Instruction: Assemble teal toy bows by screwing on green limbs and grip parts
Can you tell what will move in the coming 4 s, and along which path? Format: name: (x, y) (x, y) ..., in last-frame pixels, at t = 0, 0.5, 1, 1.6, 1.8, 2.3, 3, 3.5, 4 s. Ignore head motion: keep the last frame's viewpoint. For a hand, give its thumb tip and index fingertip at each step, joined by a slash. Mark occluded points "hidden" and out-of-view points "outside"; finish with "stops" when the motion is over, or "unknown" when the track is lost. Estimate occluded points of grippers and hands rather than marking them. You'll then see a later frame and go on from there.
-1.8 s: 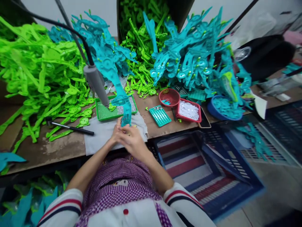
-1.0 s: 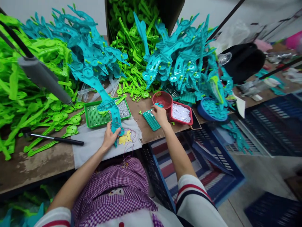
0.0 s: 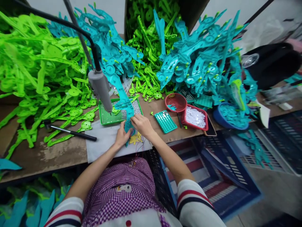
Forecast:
right hand: (131, 120)/(131, 121) (132, 118)/(125, 114) (132, 117)/(126, 113) (131, 126)/(126, 117) (159, 118)/(156, 115) (160, 117)/(159, 117) (167, 124)/(165, 121) (133, 120)/(132, 120) (131, 121)/(128, 120)

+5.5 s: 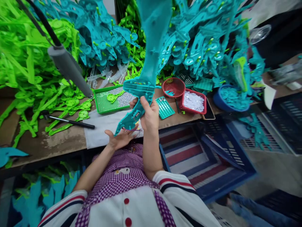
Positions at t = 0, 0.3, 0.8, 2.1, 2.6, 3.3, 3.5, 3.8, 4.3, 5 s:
teal toy bow half: (143, 86) (168, 89) (115, 134) (112, 125) stops
thin red wire: hidden (134, 134) hidden (126, 125) (125, 126) (124, 126) (127, 129) (115, 119) (117, 129) (110, 129)
left hand: (106, 130)/(136, 125) (135, 157)/(147, 146) (105, 147)/(108, 150) (129, 132)/(128, 128) (129, 132)/(128, 131) (130, 131)/(128, 129) (125, 141)/(124, 141) (107, 122)/(109, 121) (121, 136)/(121, 132) (98, 135)/(99, 135)
right hand: (141, 95)/(136, 94) (162, 99)/(158, 98) (121, 129)/(122, 129) (128, 124)/(130, 129) (128, 124)/(133, 129) (129, 123)/(132, 129) (137, 123)/(140, 128) (133, 111)/(134, 110) (123, 133)/(124, 137) (159, 134)/(163, 140)

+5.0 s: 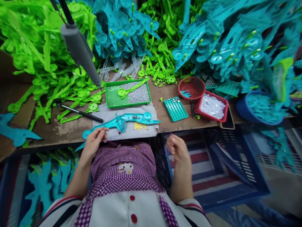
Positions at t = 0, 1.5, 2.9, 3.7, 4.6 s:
thin red wire: (118, 125) (122, 120) (124, 124) (120, 123) (117, 123)
left hand: (106, 129)/(106, 129) (115, 135)/(113, 129) (115, 124)/(114, 124) (114, 124)/(115, 125) (108, 121)/(110, 123)
right hand: (169, 137)/(171, 144) (134, 115)/(134, 119) (133, 123)/(132, 128) (126, 124)/(127, 125) (125, 123)/(124, 124)

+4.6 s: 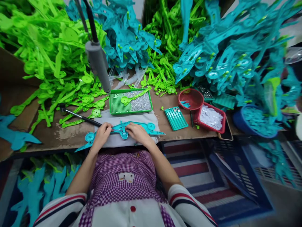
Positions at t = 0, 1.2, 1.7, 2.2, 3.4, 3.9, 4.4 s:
thin red wire: (119, 129) (116, 127) (110, 122) (104, 122) (92, 134) (84, 129) (96, 136)
left hand: (110, 126)/(112, 128) (109, 127)/(108, 128) (91, 114)/(86, 115) (80, 112)/(76, 113) (62, 133)/(61, 133) (78, 131)/(82, 129) (95, 137)/(98, 135)
right hand: (127, 129)/(125, 131) (128, 130)/(124, 131) (126, 137)/(122, 130) (132, 129)/(127, 125) (115, 132)/(113, 125) (82, 132)/(86, 135) (88, 135)/(94, 136)

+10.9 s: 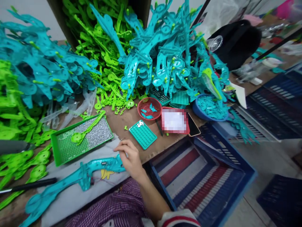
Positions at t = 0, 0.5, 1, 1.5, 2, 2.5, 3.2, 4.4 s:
teal toy bow half: (84, 175) (85, 172) (86, 172) (82, 174) (79, 175) (80, 173) (88, 175) (91, 174)
right hand: (120, 150)/(110, 152) (85, 177)/(86, 166) (87, 175)/(91, 174) (91, 174)/(95, 170) (109, 184)/(114, 182) (61, 183)/(60, 171) (86, 174)/(86, 165) (41, 207)/(42, 200)

